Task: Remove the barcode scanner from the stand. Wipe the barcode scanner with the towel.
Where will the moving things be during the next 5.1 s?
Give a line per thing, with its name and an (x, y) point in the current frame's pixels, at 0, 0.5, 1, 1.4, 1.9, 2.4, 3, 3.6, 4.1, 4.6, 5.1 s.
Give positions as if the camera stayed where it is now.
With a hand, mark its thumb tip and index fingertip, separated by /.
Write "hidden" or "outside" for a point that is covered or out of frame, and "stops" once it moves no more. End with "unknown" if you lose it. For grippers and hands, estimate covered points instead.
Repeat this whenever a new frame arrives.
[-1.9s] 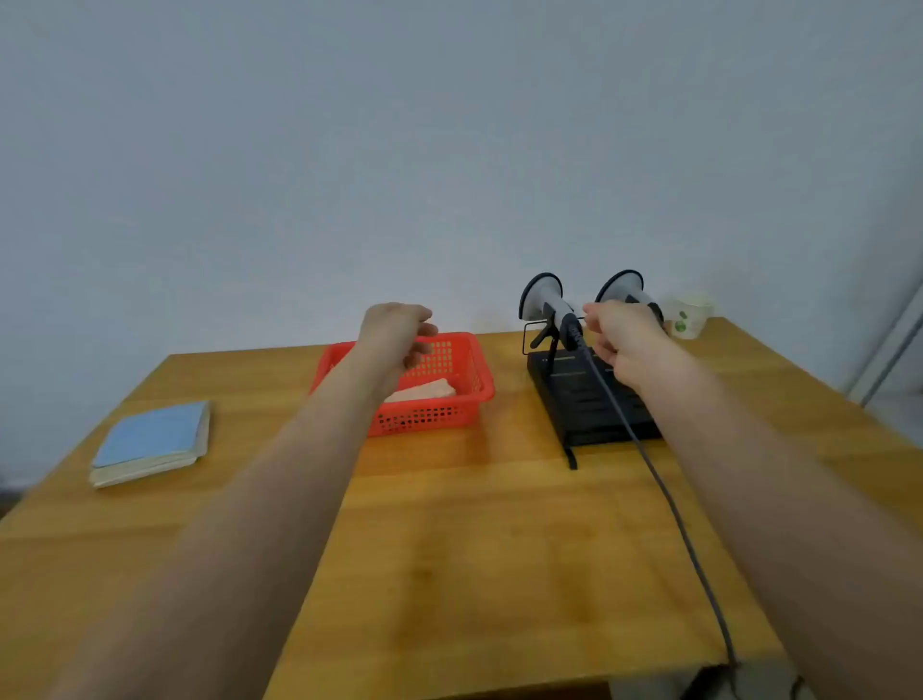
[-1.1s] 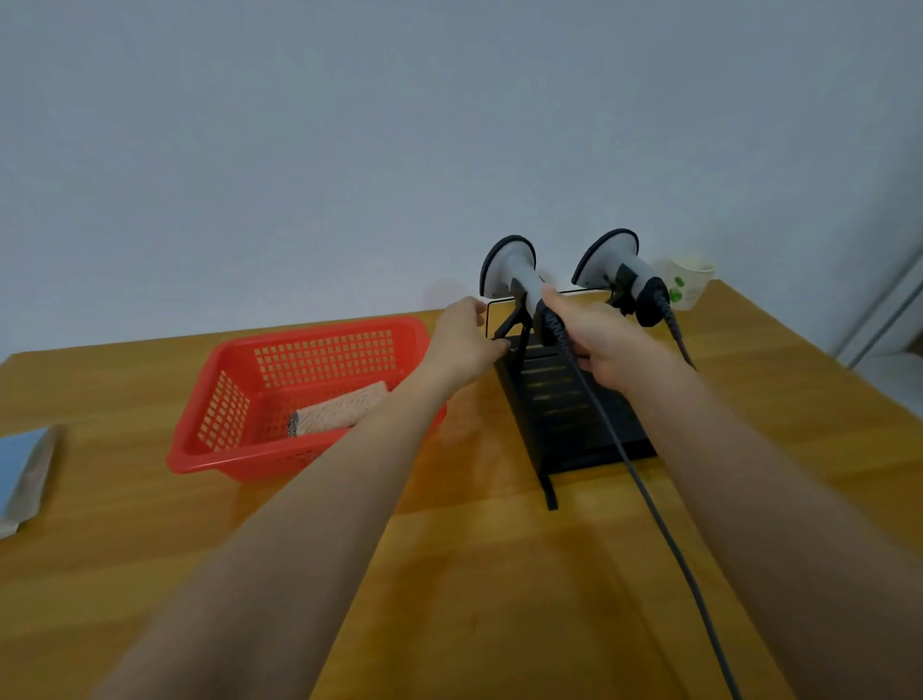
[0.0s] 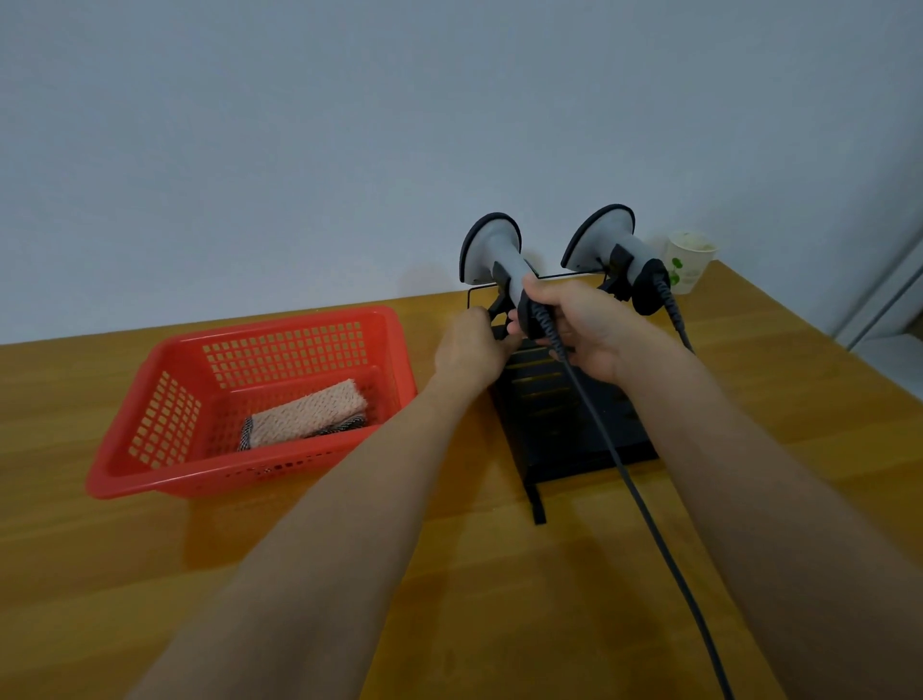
gray and black barcode scanner: (506, 261) (508, 262) (506, 250) (514, 222) (518, 207) (442, 232) (293, 324) (211, 376) (200, 430) (163, 536) (20, 644)
left hand: (515, 332)/(492, 339) (516, 333)/(498, 340) (516, 330)/(498, 339) (517, 327)/(498, 333) (517, 329)/(460, 305) (393, 272)/(419, 310) (241, 312)/(314, 334) (144, 379)/(215, 374) (142, 436)/(212, 425) outside/(101, 356) outside/(111, 333)
right hand: (521, 281)/(505, 310) (524, 284)/(512, 306) (522, 282)/(510, 301) (535, 259)/(518, 286) (545, 249)/(524, 279) (492, 289)/(476, 322) (381, 433)/(350, 439) (312, 349)/(224, 488) (259, 358)/(140, 508) (231, 416)/(148, 656) (145, 448)/outside

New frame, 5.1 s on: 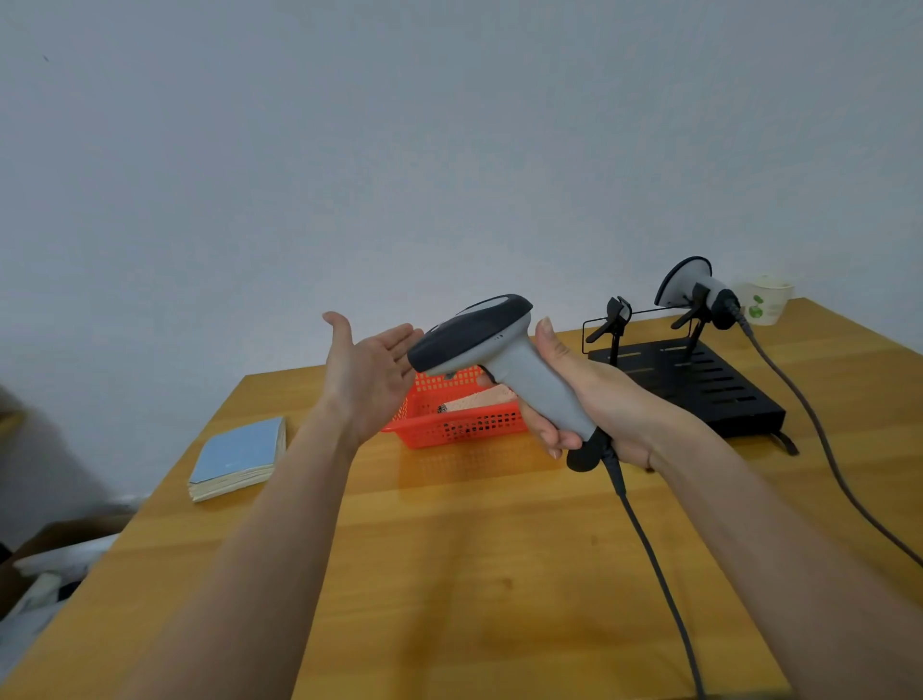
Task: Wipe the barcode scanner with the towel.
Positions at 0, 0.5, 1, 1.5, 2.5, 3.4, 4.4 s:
gray and black barcode scanner: (512, 361) (511, 365) (516, 362) (514, 366) (518, 363) (517, 355) (466, 355)
left hand: (335, 305)/(411, 334) (354, 293)/(432, 324) (359, 292)/(440, 324) (364, 290)/(444, 322) (365, 291)/(447, 323) (388, 303)/(433, 329) (490, 390)/(478, 388)
right hand: (535, 317)/(514, 416) (526, 325)/(503, 412) (539, 320)/(481, 394) (529, 329)/(489, 404) (536, 324)/(483, 398) (545, 315)/(486, 393) (460, 344)/(445, 379)

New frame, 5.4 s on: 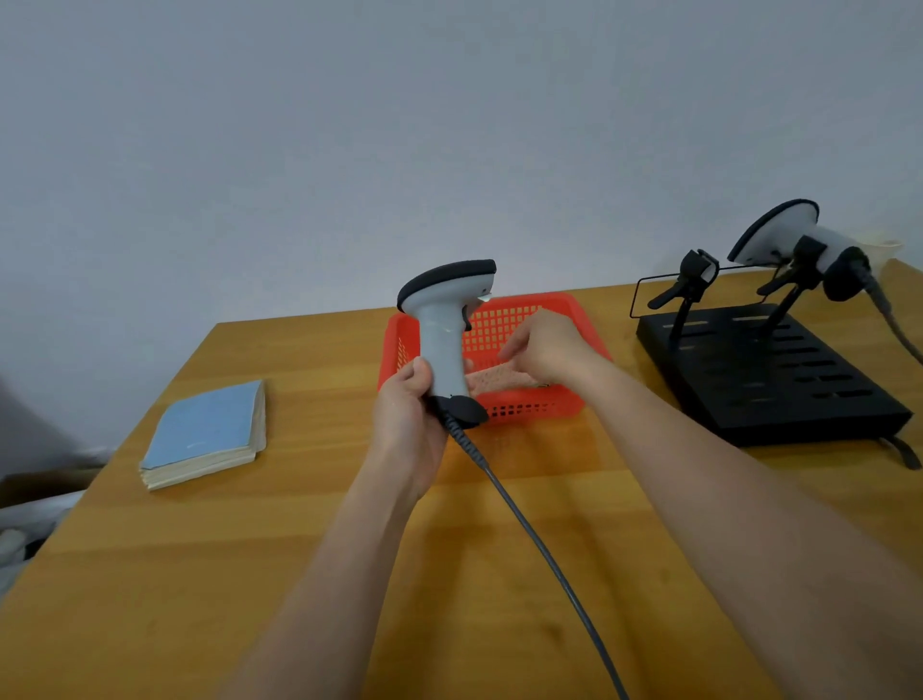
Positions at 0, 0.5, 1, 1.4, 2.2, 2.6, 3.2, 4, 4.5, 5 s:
gray and black barcode scanner: (443, 325) (449, 321) (441, 312) (462, 315) (518, 360) (501, 359) (506, 370) (512, 361) (508, 362) (503, 362)
pink towel with checkered trim: (499, 378) (493, 379) (525, 318) (574, 347) (565, 411) (555, 412) (560, 423) (566, 419) (557, 418) (541, 429)
left hand: (422, 358)/(454, 353) (431, 354)/(461, 347) (423, 352)/(458, 343) (435, 349)/(492, 337) (507, 394)/(545, 379) (490, 392)/(532, 375) (496, 406)/(544, 390) (516, 409)/(541, 372) (510, 411)/(531, 371) (497, 417)/(528, 379)
right hand: (520, 357)/(502, 355) (508, 376)/(505, 376) (570, 304)/(548, 278) (613, 289)/(595, 273) (559, 348)/(554, 334) (555, 394)/(534, 371) (557, 399)/(533, 384) (551, 387)/(530, 358) (529, 398)/(515, 371) (531, 411)/(501, 401)

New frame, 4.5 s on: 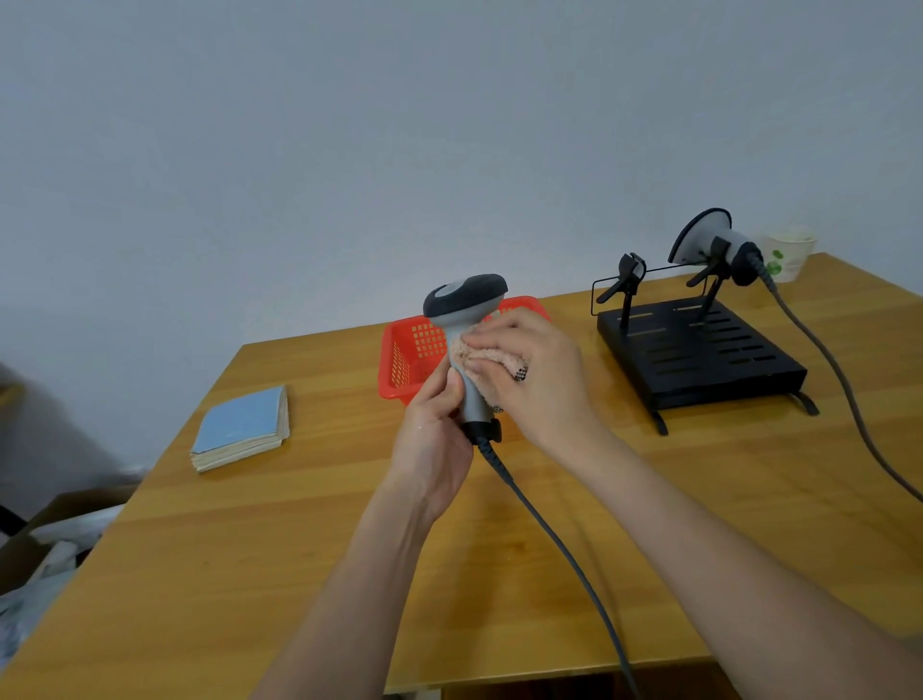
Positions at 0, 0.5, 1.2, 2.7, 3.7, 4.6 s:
gray and black barcode scanner: (463, 336) (460, 337) (456, 335) (445, 339) (462, 328) (452, 322)
pink towel with checkered trim: (492, 367) (483, 376) (487, 354) (499, 378) (512, 365) (501, 367)
left hand: (465, 370)/(482, 343) (457, 376)/(480, 349) (452, 375)/(471, 345) (445, 361)/(474, 352) (450, 359)/(478, 345) (442, 354)/(466, 339)
right hand: (474, 357)/(463, 338) (478, 367)/(454, 359) (470, 342)/(455, 329) (501, 369)/(473, 363) (519, 337)/(504, 315) (503, 350)/(485, 335)

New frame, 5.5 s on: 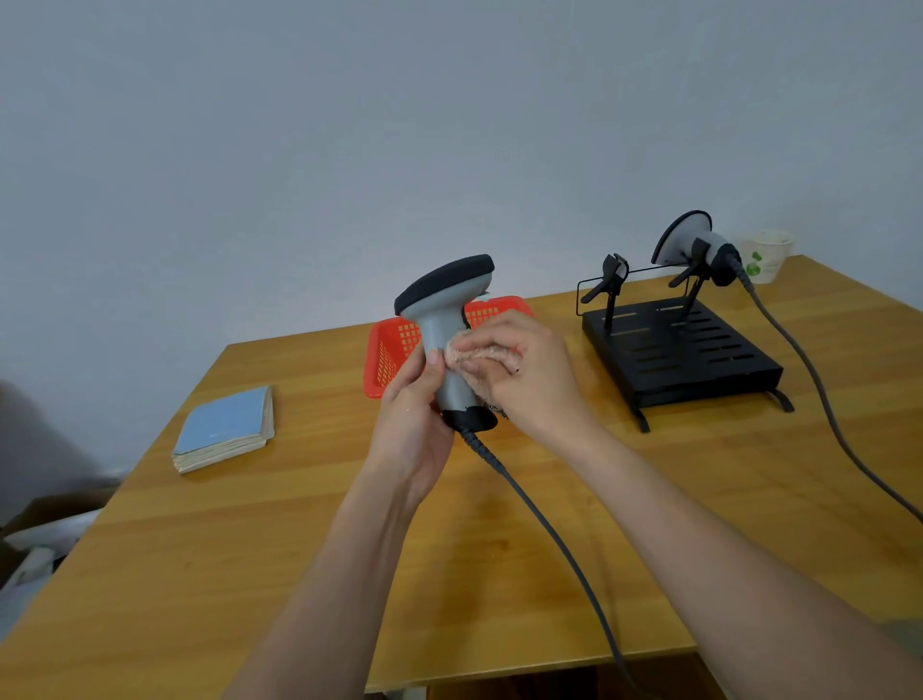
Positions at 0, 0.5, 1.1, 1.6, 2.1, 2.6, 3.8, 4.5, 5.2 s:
gray and black barcode scanner: (443, 323) (434, 328) (432, 334) (445, 344) (454, 355) (464, 356) (460, 352) (464, 350) (443, 344)
pink towel with checkered trim: (482, 364) (483, 383) (485, 396) (490, 387) (498, 375) (509, 368) (508, 369) (517, 391) (504, 387)
left hand: (441, 353)/(458, 337) (437, 355)/(448, 337) (441, 356)/(470, 349) (431, 357)/(470, 356) (470, 363)/(476, 345) (483, 366)/(486, 340) (485, 374)/(479, 334) (463, 366)/(481, 354) (444, 356)/(460, 341)
right hand: (471, 358)/(458, 346) (474, 375)/(459, 365) (482, 394)/(460, 390) (483, 384)/(459, 376) (494, 343)/(483, 329) (507, 333)/(497, 322) (490, 361)/(480, 347) (509, 369)/(491, 363) (498, 372)/(475, 363)

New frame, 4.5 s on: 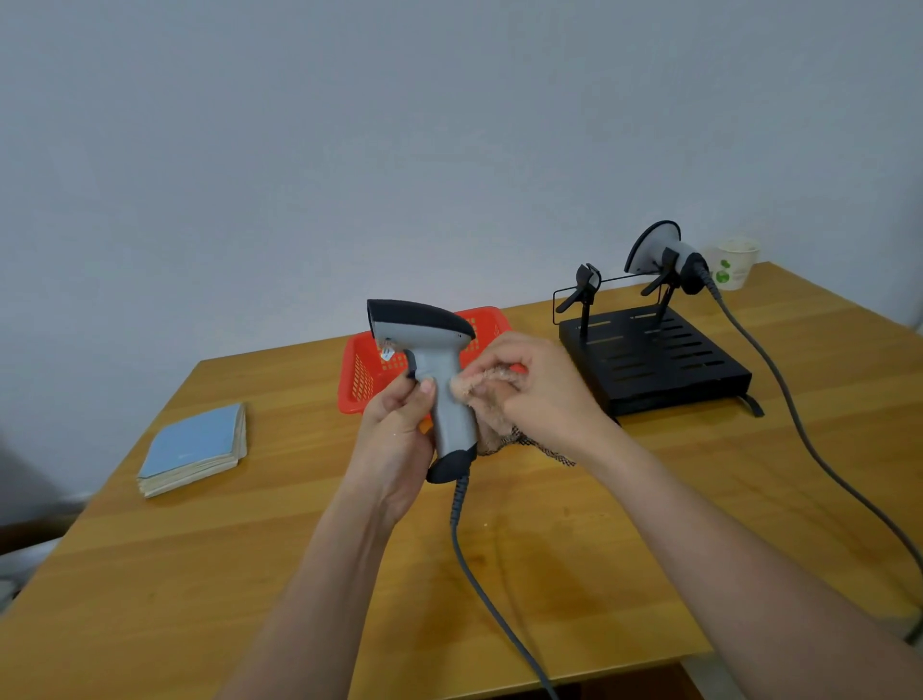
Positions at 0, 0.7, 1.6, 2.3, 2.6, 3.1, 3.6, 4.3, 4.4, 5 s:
gray and black barcode scanner: (436, 364) (414, 358) (411, 354) (408, 357) (417, 358) (430, 356) (435, 347) (435, 342) (431, 346) (424, 351)
pink towel with checkered trim: (489, 404) (476, 400) (482, 422) (468, 427) (489, 397) (472, 386) (477, 376) (472, 382) (466, 385) (466, 437)
left hand: (435, 380)/(453, 367) (416, 370)/(432, 355) (419, 372)/(426, 348) (424, 371)/(427, 367) (427, 380)/(436, 359) (461, 405)/(460, 355) (467, 399)/(453, 340) (456, 399)/(454, 336) (444, 377)/(459, 344) (448, 358)/(448, 344)
right hand: (481, 382)/(462, 376) (470, 385)/(447, 376) (478, 402)/(455, 399) (445, 434)/(432, 421) (487, 378)/(469, 369) (472, 380)/(445, 375) (474, 362)/(454, 352) (466, 359)/(451, 344) (455, 368)/(441, 354) (456, 435)/(435, 440)

